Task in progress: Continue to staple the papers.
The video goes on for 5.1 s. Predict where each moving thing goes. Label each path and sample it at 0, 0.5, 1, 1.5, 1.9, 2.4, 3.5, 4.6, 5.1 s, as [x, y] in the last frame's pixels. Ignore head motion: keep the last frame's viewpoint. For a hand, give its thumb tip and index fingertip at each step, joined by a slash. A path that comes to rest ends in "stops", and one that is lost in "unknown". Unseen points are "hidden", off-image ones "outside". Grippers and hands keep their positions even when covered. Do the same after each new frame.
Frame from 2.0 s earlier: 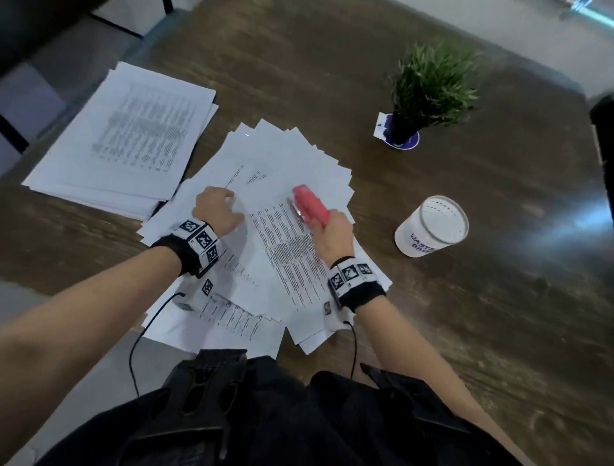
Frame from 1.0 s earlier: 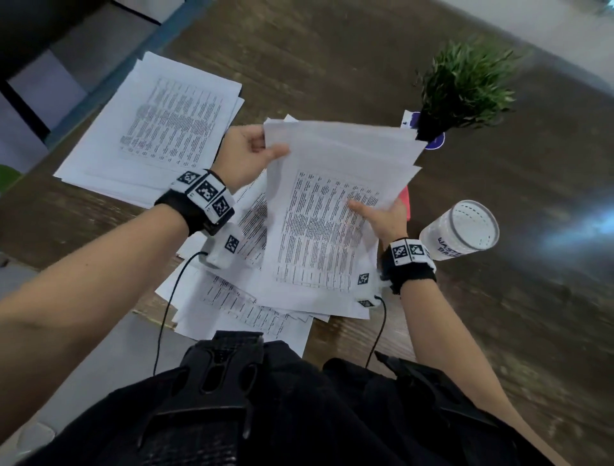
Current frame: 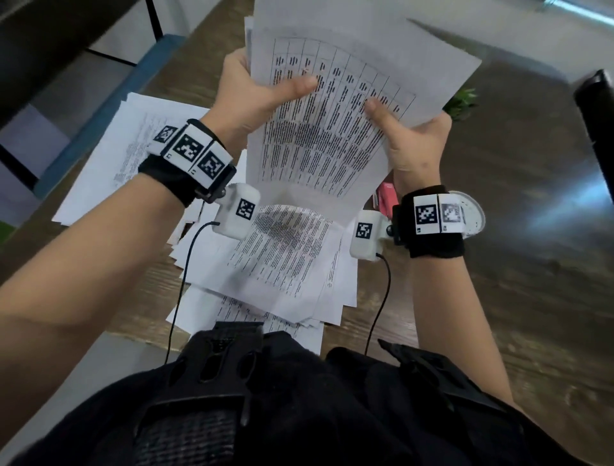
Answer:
set of printed sheets: [331, 115] [318, 139] [317, 146] [325, 127] [330, 123] [324, 147] [329, 153] [335, 176] [306, 190]
left hand: [313, 87]/[298, 70] [305, 117]/[292, 99] [265, 35]/[280, 44] [305, 83]/[290, 74] [308, 84]/[301, 76] [300, 140]/[286, 150] [280, 147]/[274, 137] [260, 158]/[273, 181] [268, 176]/[261, 172]
right hand: [366, 113]/[383, 96] [339, 145]/[357, 132] [345, 143]/[362, 130] [360, 124]/[376, 111] [361, 132]/[377, 116] [359, 137]/[402, 117] [401, 150]/[418, 141] [372, 214]/[378, 209] [377, 208]/[371, 215]

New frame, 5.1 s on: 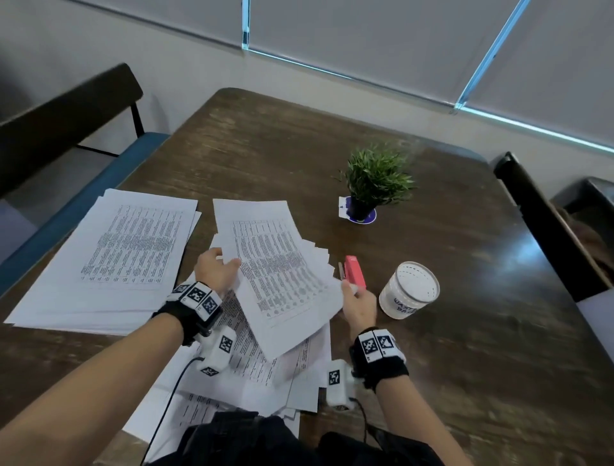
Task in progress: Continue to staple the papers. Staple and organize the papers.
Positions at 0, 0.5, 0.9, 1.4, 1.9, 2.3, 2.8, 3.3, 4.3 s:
red stapler: [353, 273] [351, 269] [369, 238] [354, 223] [351, 221] [352, 226] [355, 278] [349, 286] [338, 302]
set of printed sheets: [274, 271] [275, 306] [277, 329] [296, 336] [298, 347] [297, 353] [275, 283] [276, 260] [130, 238]
left hand: [238, 260]/[232, 256] [249, 275]/[248, 267] [262, 291]/[264, 282] [293, 294]/[292, 290] [296, 301]/[298, 293] [296, 308]/[297, 301] [246, 245]/[250, 240] [237, 227]/[242, 227] [70, 260]/[64, 256]
right hand: [342, 283]/[337, 289] [343, 273]/[360, 277] [360, 252]/[373, 248] [343, 211]/[343, 212] [338, 206]/[333, 221] [340, 208]/[332, 224] [349, 271]/[360, 278] [331, 253]/[318, 263] [262, 324]/[298, 302]

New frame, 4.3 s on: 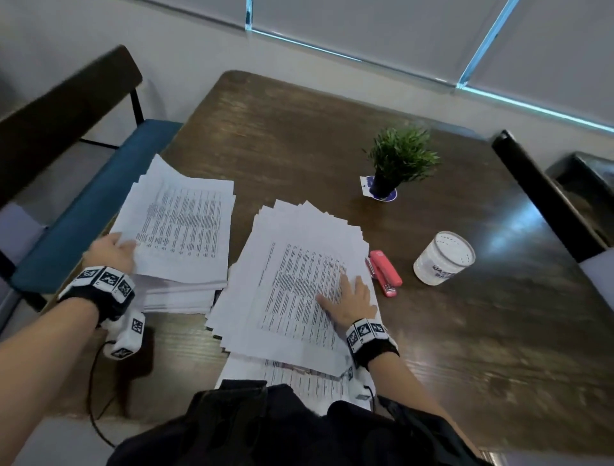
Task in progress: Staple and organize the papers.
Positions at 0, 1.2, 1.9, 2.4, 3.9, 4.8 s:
red stapler: [385, 272] [385, 272] [385, 272] [385, 272] [388, 255] [336, 284]
set of printed sheets: [180, 221] [172, 232] stops
set of printed sheets: [299, 293] [299, 293] [307, 281] [312, 283] [308, 327] [327, 371]
left hand: [130, 244]/[120, 241] [170, 260]/[173, 249] [267, 271]/[250, 252] [277, 243]/[272, 233] [275, 280]/[270, 262] [314, 311]/[311, 284]
right hand: [317, 296]/[344, 274] [315, 297]/[348, 280] [329, 277]/[333, 273] [336, 282]/[340, 272] [390, 268]/[398, 265] [331, 288]/[348, 280]

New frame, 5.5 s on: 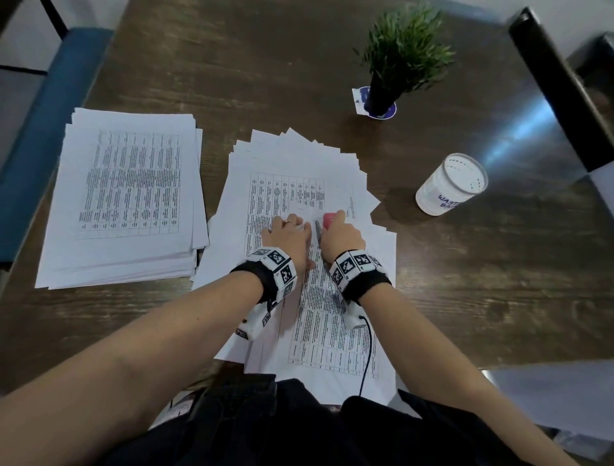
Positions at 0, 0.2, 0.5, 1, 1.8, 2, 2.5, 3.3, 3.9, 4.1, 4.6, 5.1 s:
red stapler: [328, 223] [321, 220] [326, 218] [325, 219] [319, 201] [325, 197] [321, 232] [324, 227] [331, 232] stops
left hand: [316, 265]/[306, 226] [316, 265]/[307, 226] [316, 261]/[306, 222] [315, 268]/[306, 220] [318, 263]/[304, 215] [318, 263]/[300, 213] [316, 228]/[306, 217] [290, 211]/[293, 210] [302, 199]/[294, 189] [305, 213]/[302, 199] [309, 239]/[301, 217] [309, 238]/[294, 207]
right hand: [322, 224]/[338, 222] [318, 222]/[332, 217] [327, 220]/[339, 212] [322, 219]/[337, 217] [316, 203]/[333, 202] [321, 198]/[338, 200] [330, 208]/[332, 220] [317, 227]/[333, 228] [312, 200]/[309, 203] [349, 185]/[344, 186] [470, 173]/[463, 177] [424, 174]/[421, 173]

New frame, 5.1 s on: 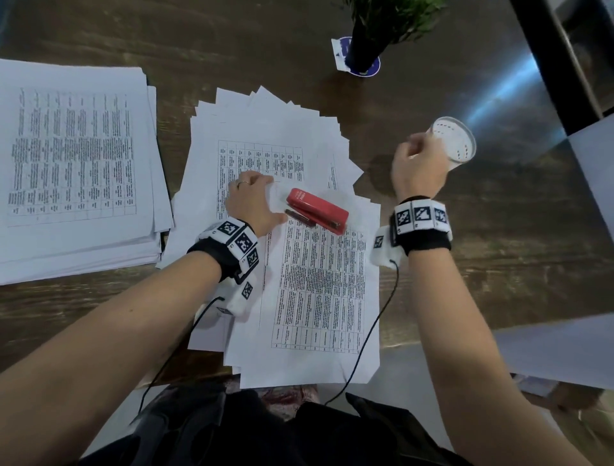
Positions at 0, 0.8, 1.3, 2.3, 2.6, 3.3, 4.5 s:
red stapler: [317, 210] [288, 181] [278, 164] [304, 169] [312, 171] [300, 166] [327, 173]
right hand: [412, 141]/[409, 140] [285, 182]/[302, 181] [281, 169]/[296, 168] [318, 157]/[310, 154] [327, 165]/[322, 151] [314, 181]/[308, 178] [462, 142]/[455, 137]

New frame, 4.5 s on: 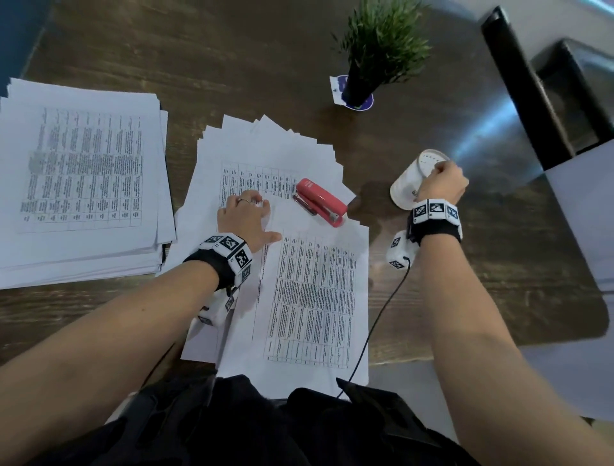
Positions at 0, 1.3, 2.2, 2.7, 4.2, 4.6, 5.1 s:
red stapler: [320, 201] [320, 201] [320, 201] [320, 201] [320, 201] [322, 191] [323, 185]
set of printed sheets: [312, 300] [307, 295] [303, 258] [302, 136] [280, 97] [273, 126] [239, 191]
left hand: [282, 233]/[267, 206] [282, 236]/[251, 200] [286, 205]/[267, 183] [285, 78]/[254, 51] [256, 38]/[236, 7] [249, 154]/[230, 159] [220, 198]/[194, 197]
right hand: [445, 172]/[439, 167] [338, 236]/[364, 229] [331, 218]/[370, 225] [342, 161]/[352, 146] [324, 112]/[344, 82] [290, 166]/[302, 157] [328, 160]/[329, 157]

